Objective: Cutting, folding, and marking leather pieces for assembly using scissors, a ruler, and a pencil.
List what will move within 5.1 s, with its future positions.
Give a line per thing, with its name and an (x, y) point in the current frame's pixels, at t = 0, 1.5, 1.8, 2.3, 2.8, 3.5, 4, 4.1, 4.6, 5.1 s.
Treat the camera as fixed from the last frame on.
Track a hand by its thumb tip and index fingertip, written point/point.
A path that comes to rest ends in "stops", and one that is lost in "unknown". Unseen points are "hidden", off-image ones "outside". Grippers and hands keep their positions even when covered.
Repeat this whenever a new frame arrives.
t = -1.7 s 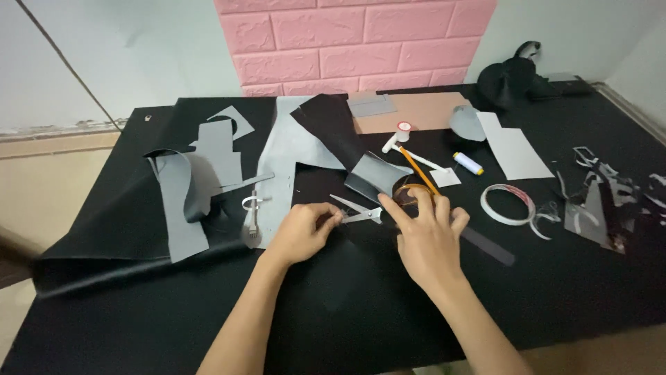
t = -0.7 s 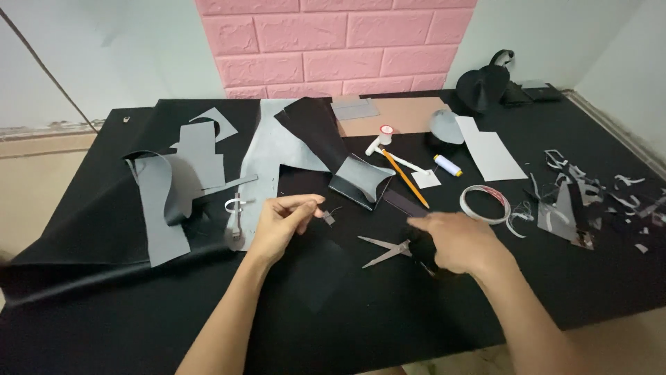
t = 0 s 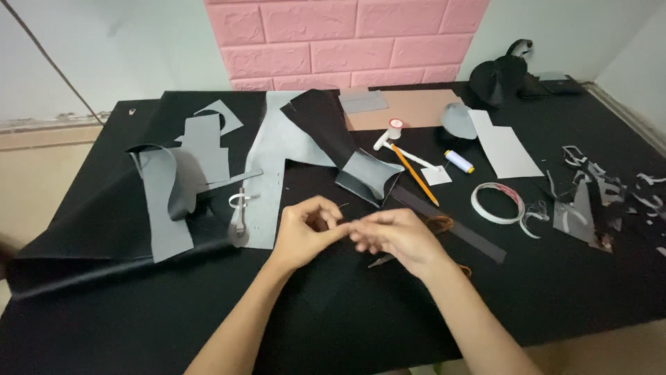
translucent purple ruler: (450, 225) (450, 225) (450, 225) (450, 225) (432, 211) (474, 253) (506, 246) (513, 244) (330, 273) (332, 276)
flat black leather piece with gray backing: (322, 281) (329, 284) (344, 238) (341, 223) (322, 272) (337, 269) (341, 282) (342, 283) (322, 281) (322, 281)
folded gray and black leather pouch: (369, 177) (375, 175) (375, 176) (378, 174) (387, 186) stops
left hand: (352, 227)/(343, 215) (323, 265)/(313, 238) (328, 256)/(322, 248) (324, 243)/(328, 242) (334, 253)/(344, 245) (334, 288)/(338, 254) (345, 311)/(340, 273) (346, 311)/(340, 274) (300, 271)/(297, 259) (345, 298)/(324, 243)
right hand: (354, 226)/(351, 227) (379, 203)/(386, 197) (376, 202)/(383, 194) (378, 196)/(393, 158) (445, 228)/(444, 215) (529, 364)/(531, 310) unknown

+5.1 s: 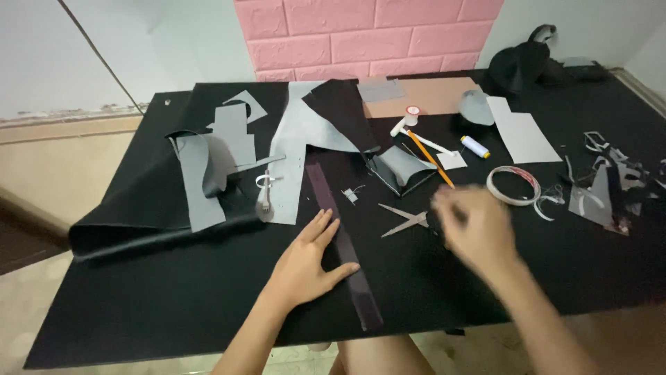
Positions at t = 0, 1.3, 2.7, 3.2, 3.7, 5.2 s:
orange pencil: (431, 159) (385, 204) (381, 222) (380, 217) (376, 227) (385, 202)
left hand: (357, 270)/(338, 221) (357, 287)/(338, 227) stops
right hand: (435, 213)/(444, 217) (353, 202)/(356, 216) (348, 208)/(353, 222) (349, 209)/(351, 223) (345, 212)/(352, 226) (339, 204)/(349, 214)

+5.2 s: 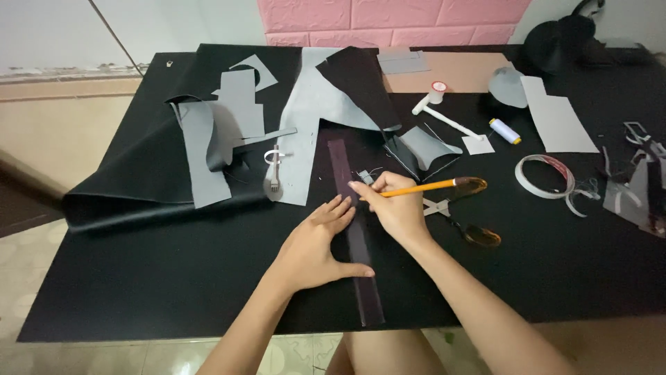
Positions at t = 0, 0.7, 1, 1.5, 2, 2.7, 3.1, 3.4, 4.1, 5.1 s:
translucent purple ruler: (356, 232) (358, 231) (358, 232) (358, 233) (357, 234) (343, 227) (338, 216) (336, 216) (359, 248) (364, 248)
orange pencil: (418, 189) (410, 191) (407, 197) (419, 224) (415, 225) (463, 233) (419, 265) (392, 279) (413, 260) (407, 229)
flat black leather piece with gray backing: (348, 240) (348, 240) (348, 240) (348, 240) (348, 240) (348, 240) (333, 233) (325, 236) (351, 245) (349, 231)
small gray scrap with thread: (365, 176) (365, 176) (365, 176) (365, 176) (365, 176) (365, 176) (365, 176) (365, 176) (365, 176) (385, 192)
left hand: (372, 279)/(355, 211) (375, 278)/(358, 210) (373, 277)/(357, 210) (373, 279)/(356, 211) (372, 277)/(356, 211) (353, 261)/(336, 217) (307, 248)/(312, 225) (303, 245)/(292, 228) (361, 250)/(362, 209) (376, 270)/(362, 202)
right hand: (356, 186)/(366, 197) (362, 184)/(368, 204) (363, 187)/(369, 206) (372, 230)/(383, 246) (378, 238)/(389, 255) (407, 194)/(399, 215) (369, 221)/(360, 219) (356, 243)/(352, 236) (392, 234)/(385, 216) (394, 205)/(385, 188)

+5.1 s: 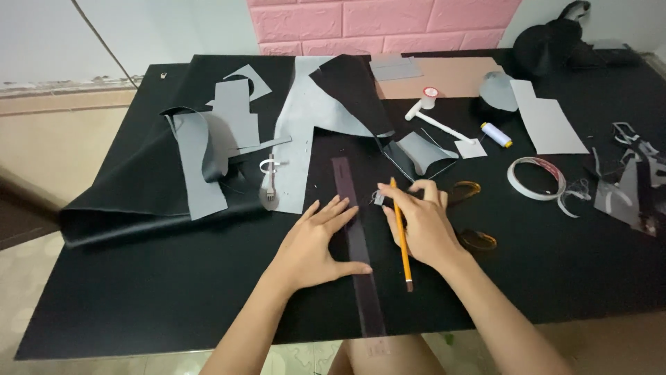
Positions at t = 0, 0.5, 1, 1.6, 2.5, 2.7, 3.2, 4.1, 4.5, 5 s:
orange pencil: (402, 233) (411, 231) (410, 233) (408, 212) (430, 182) (411, 177) (409, 176) (413, 217) (418, 223) (443, 199)
small gray scrap with thread: (379, 198) (396, 198) (396, 199) (397, 197) (397, 197) (397, 197) (397, 197) (397, 197) (397, 197) hidden
left hand: (372, 276)/(356, 208) (360, 271)/(348, 202) (357, 271)/(348, 202) (363, 270)/(347, 205) (375, 280)/(358, 209) stops
right hand: (388, 210)/(379, 193) (398, 208)/(391, 195) (405, 207)/(390, 200) (407, 192)/(393, 180) (372, 174)/(378, 188) (362, 175)/(368, 192) (366, 174)/(369, 195) (369, 204)/(378, 227) (377, 228)/(385, 249) (388, 197)/(390, 217)

